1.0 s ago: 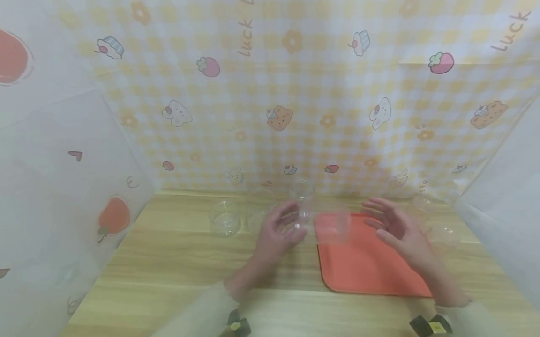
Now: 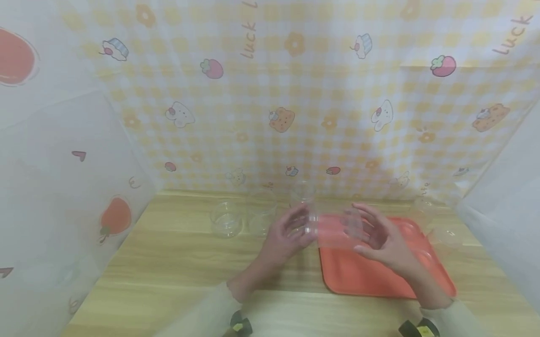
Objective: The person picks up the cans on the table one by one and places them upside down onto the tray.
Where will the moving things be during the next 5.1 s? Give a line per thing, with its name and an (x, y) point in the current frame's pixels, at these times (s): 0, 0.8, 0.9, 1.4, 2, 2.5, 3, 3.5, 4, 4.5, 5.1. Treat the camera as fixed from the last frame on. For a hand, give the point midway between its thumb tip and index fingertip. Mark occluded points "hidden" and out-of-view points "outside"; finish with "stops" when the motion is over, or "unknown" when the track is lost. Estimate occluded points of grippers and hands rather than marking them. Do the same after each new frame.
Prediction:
tall clear plastic can: (336, 227) (354, 220) (357, 219) (368, 216) (382, 219) (390, 216) (396, 215) (396, 214) (395, 213) (390, 217) (385, 221)
left hand: (308, 220) (281, 231) (280, 235) (259, 238) (236, 223) (229, 213) stops
right hand: (352, 227) (374, 222) (376, 221) (388, 220) (403, 219) (412, 218) (418, 219) (420, 216) (416, 213) (391, 211) (384, 212)

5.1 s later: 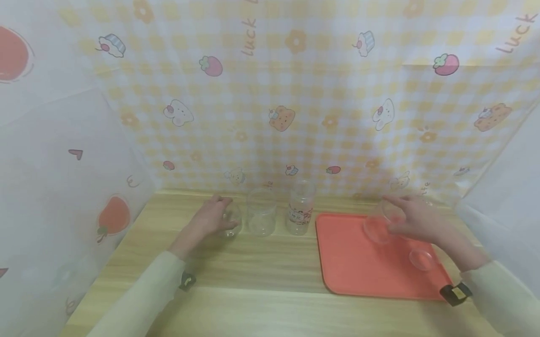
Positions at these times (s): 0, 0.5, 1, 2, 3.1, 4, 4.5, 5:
short clear plastic can: (226, 218) (226, 218) (226, 218) (220, 214) (201, 222) (214, 238) (221, 240) (232, 235)
left hand: (231, 213) (230, 213) (230, 213) (224, 206) (199, 211) (208, 231) (213, 234) (219, 230)
right hand: (384, 212) (380, 215) (380, 217) (390, 213) (403, 221) (402, 228) (398, 230) (392, 229)

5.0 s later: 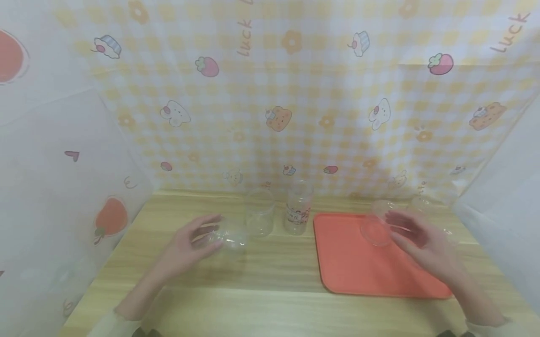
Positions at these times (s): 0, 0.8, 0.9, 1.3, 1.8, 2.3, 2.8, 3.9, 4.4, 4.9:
short clear plastic can: (229, 235) (243, 231) (245, 230) (250, 228) (263, 227) (273, 225) (282, 225) (297, 226) (304, 229) (307, 229)
left hand: (217, 231) (229, 222) (231, 222) (237, 220) (251, 219) (260, 216) (268, 214) (284, 216) (291, 218) (293, 219)
right hand: (389, 228) (376, 221) (375, 221) (371, 220) (361, 220) (356, 219) (347, 219) (328, 223) (321, 228) (315, 230)

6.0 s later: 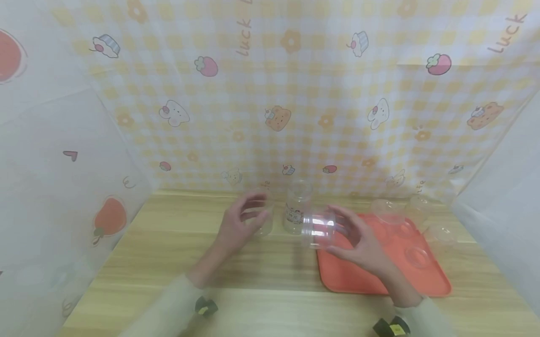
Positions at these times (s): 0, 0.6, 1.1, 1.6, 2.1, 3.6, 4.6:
short clear plastic can: (319, 228) (330, 232) (333, 233) (337, 234) (344, 234) (379, 242) (390, 261)
right hand: (326, 230) (338, 233) (342, 234) (347, 235) (353, 235) (387, 244) (385, 261)

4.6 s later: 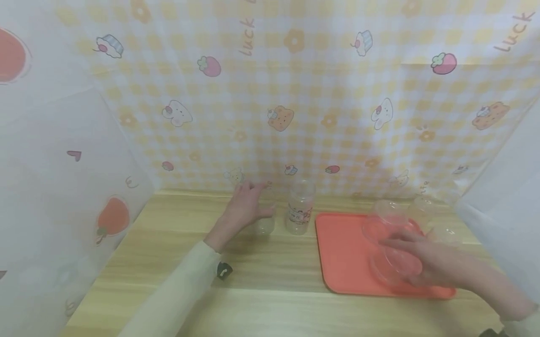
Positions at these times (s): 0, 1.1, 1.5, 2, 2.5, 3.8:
tall clear plastic can: (260, 211) (260, 211) (260, 211) (260, 211) (260, 210) (237, 204)
left hand: (269, 197) (269, 197) (269, 197) (269, 197) (269, 196) (231, 187)
right hand: (388, 262) (385, 263) (383, 262) (385, 250) (398, 253) (417, 243)

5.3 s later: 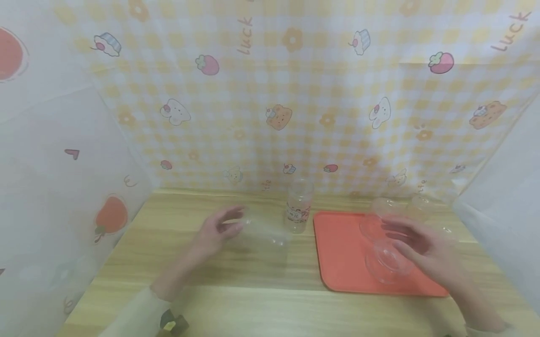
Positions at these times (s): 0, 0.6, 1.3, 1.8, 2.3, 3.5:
tall clear plastic can: (261, 236) (273, 225) (289, 223) (293, 224) (295, 223) (336, 220)
left hand: (240, 217) (249, 215) (261, 212) (265, 213) (266, 214) (255, 209)
right hand: (389, 234) (368, 229) (351, 226) (333, 226) (314, 229) (353, 222)

